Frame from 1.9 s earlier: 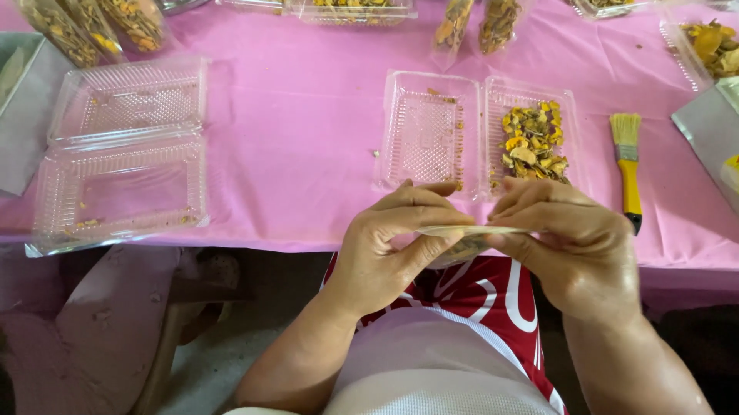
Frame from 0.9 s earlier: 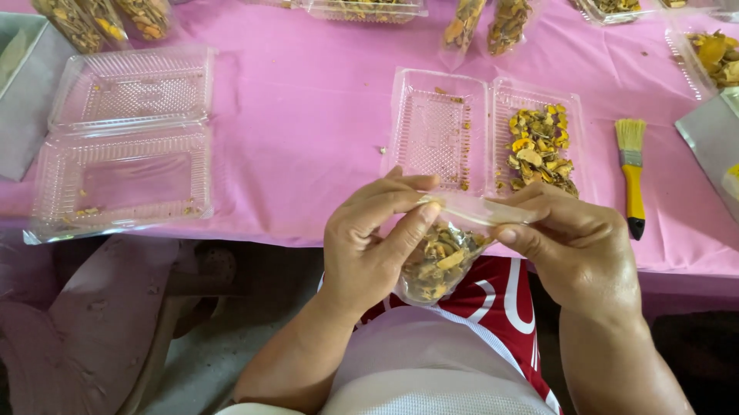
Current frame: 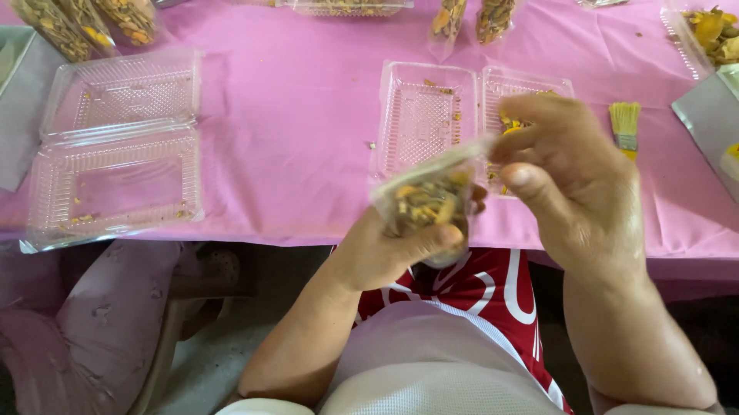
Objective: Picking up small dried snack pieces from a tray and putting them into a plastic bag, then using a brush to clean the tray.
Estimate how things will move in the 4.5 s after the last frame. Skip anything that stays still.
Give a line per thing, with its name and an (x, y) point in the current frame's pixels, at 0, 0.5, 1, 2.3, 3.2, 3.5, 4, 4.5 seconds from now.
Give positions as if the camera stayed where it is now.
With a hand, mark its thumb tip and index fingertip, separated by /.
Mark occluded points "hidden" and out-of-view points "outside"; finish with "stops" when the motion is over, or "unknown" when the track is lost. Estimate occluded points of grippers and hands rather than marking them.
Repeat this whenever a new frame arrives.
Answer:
clear plastic bag of dried snacks: (431, 205) (423, 207) (428, 205) (646, 86) outside outside stops
yellow-handled brush: (626, 141) (626, 141) (626, 141) (626, 141) (626, 141) (626, 141) (649, 140) (560, 133)
left hand: (458, 234)/(474, 170) (454, 227)/(441, 158) (458, 227)/(457, 173) (466, 260)/(473, 190) (423, 201)/(470, 180) (418, 209)/(460, 189) (421, 213)/(478, 189) (430, 180)/(439, 163)
right hand: (507, 172)/(506, 107) (467, 229)/(469, 217) (478, 239)/(480, 233) (689, 153)/(687, 158) (584, 4)/outside (635, 1)/outside (645, 170)/(645, 125) (524, 160)/(545, 160)

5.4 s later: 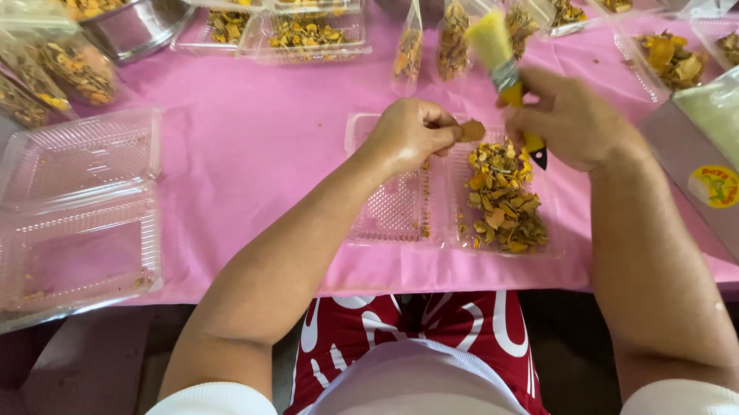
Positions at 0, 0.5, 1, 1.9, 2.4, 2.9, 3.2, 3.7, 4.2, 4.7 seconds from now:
yellow-handled brush: (513, 95) (612, 96) (562, 101) (624, 85) (497, 133) (503, 127) (494, 118) (529, 99) (522, 123) (548, 107)
round orange-brown dried slice: (471, 131) (452, 119) (451, 124) (411, 134) (388, 158) stops
left hand: (458, 137)/(457, 141) (443, 122)/(440, 129) (447, 131)/(451, 135) (413, 136)/(393, 140) (384, 144)/(387, 148) (404, 115)/(430, 116) (458, 143)/(455, 142) (449, 138)/(453, 139) (438, 125)/(445, 125) (448, 126)/(452, 125)
right hand: (513, 121)/(499, 104) (559, 84)/(561, 83) (527, 107)/(511, 109) (630, 73)/(613, 87) (500, 157)/(496, 142) (500, 147)/(494, 144) (489, 137)/(495, 140) (514, 105)/(514, 114) (517, 117)/(485, 113) (535, 75)/(522, 91)

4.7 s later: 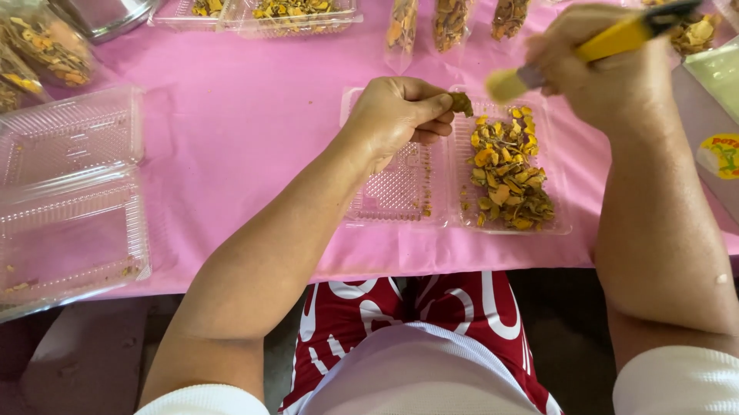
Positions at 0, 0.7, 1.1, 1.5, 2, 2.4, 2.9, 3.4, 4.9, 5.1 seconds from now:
yellow-handled brush: (589, 52) (585, 37) (505, 117) (493, 121) (550, 85) (566, 67) (499, 133) (523, 103) (592, 53) (537, 101)
dark brown dried slice: (460, 104) (436, 101) (395, 132) hidden hidden hidden hidden hidden hidden hidden
small brown dried slice: hidden hidden hidden hidden hidden (441, 85) (395, 129) hidden (396, 132) hidden
bright orange dried slice: hidden hidden hidden hidden hidden hidden hidden (482, 128) (409, 119) (407, 149)
left hand: (451, 102)/(455, 100) (427, 102)/(425, 102) (373, 115)/(388, 123) (465, 127)/(461, 128) (435, 126)/(449, 106) (441, 97)/(438, 93) (392, 117)/(391, 130) (481, 137)/(476, 139) (398, 111)/(392, 121) (392, 131)/(383, 139)
right hand: (547, 41)/(533, 59) (534, 34)/(564, 55) (497, 133)/(514, 128) (472, 133)/(463, 117) (496, 82)/(482, 101) (518, 47)/(516, 77) (492, 164)/(494, 154) (489, 135)/(485, 130) (555, 33)/(555, 62) (522, 120)/(517, 114)

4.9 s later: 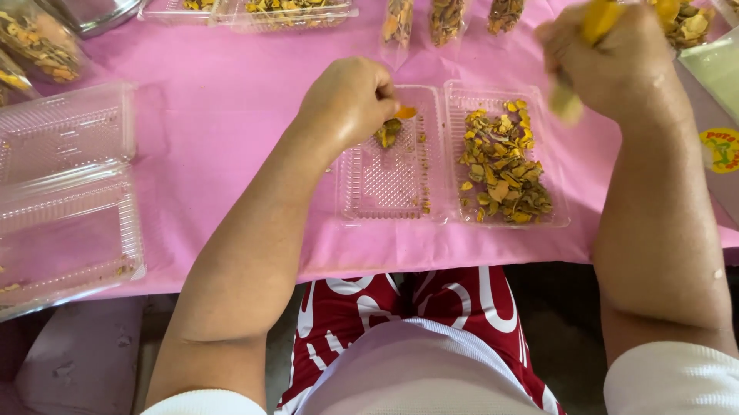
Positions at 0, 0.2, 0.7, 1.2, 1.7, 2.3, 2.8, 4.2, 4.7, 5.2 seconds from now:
yellow-handled brush: (587, 46) (531, 94) (539, 88) (527, 93) (611, 52) (588, 46) (547, 81) (525, 105) (505, 117) (511, 106)
bright orange dried slice: (404, 113) (403, 145) stops
small yellow dried slice: hidden hidden (496, 109) (468, 117) (457, 101) (449, 90) hidden hidden hidden hidden
left hand: (393, 105)/(387, 115) (387, 126)/(378, 133) (429, 91)/(432, 91) (463, 119)/(465, 116) (460, 101)/(450, 108) (437, 95)/(443, 92) (429, 86)/(439, 82) (429, 106)/(437, 104) (472, 135)/(470, 112) (469, 124)/(468, 131)
right hand: (549, 26)/(550, 55) (517, 114)/(512, 108) (510, 107)/(505, 110) (482, 115)/(479, 111) (702, 20)/(589, 40) (538, 27)/(534, 45) (510, 93)/(499, 77) (501, 127)/(500, 120) (475, 132)/(510, 132) (479, 127)/(505, 134)

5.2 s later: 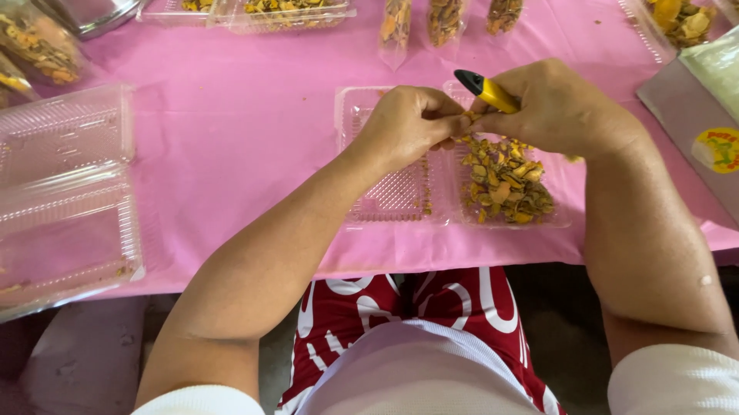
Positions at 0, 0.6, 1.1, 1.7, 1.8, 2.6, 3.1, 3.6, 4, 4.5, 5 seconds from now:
yellow-handled brush: (510, 106) (578, 57) (603, 36) (530, 111) (528, 105) (523, 95) (585, 66) (581, 43) (592, 34) (510, 95) (508, 92)
small orange dried slice: (471, 118) (455, 104) (433, 88) (389, 134) (389, 134) hidden hidden hidden hidden hidden hidden
thin tan dried slice: hidden hidden hidden hidden hidden (463, 113) (440, 96) (447, 91) (456, 88) (392, 129) hidden
left hand: (469, 124)/(468, 131) (451, 104)/(453, 111) (429, 89)/(423, 98) (392, 110)/(398, 115) (379, 95)/(406, 97) (458, 122)/(458, 112) (436, 100)/(443, 107) (437, 101)/(441, 96) (447, 99)/(445, 88) (389, 137)/(384, 134) (420, 93)/(415, 107)
right hand: (478, 126)/(504, 134) (611, 58)/(543, 44) (573, 13)/(557, 37) (523, 134)/(527, 121) (510, 117)/(531, 129) (478, 107)/(472, 107) (632, 80)/(553, 64) (564, 1)/(544, 32) outside/(563, 26) (487, 106)/(497, 101) (491, 114)/(484, 117)

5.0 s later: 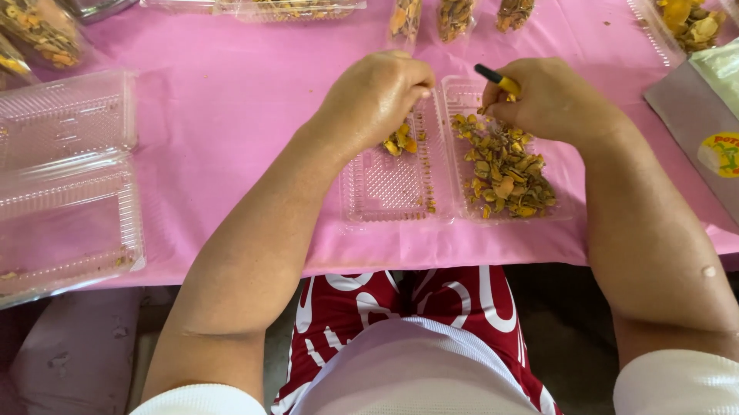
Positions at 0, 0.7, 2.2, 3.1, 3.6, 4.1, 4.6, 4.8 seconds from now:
yellow-handled brush: (516, 90) (530, 96) (600, 67) (517, 78) (514, 79) (564, 54) (620, 48) (568, 85)
clear clamshell tray with snack pieces: (447, 150) (447, 150) (447, 150) (418, 150) (406, 145) stops
yellow-brown dried slice: (485, 112) (474, 109) (468, 100) hidden hidden hidden hidden hidden
large orange dried slice: hidden (511, 185) (511, 185) (511, 185) (466, 198) (445, 134) (458, 127) (456, 110)
left hand: (428, 87)/(422, 102) (476, 115)/(479, 103) (463, 102)/(464, 96) (324, 113)/(397, 103) (449, 188)/(443, 200) (439, 137)/(472, 112) (449, 123)/(457, 105) (445, 109)/(451, 93)
right hand: (498, 112)/(491, 114) (485, 115)/(483, 105) (665, 44)/(632, 45) (501, 87)/(518, 91) (503, 88)/(511, 91) (531, 52)/(540, 61) outside/(596, 34) (552, 91)/(527, 91)

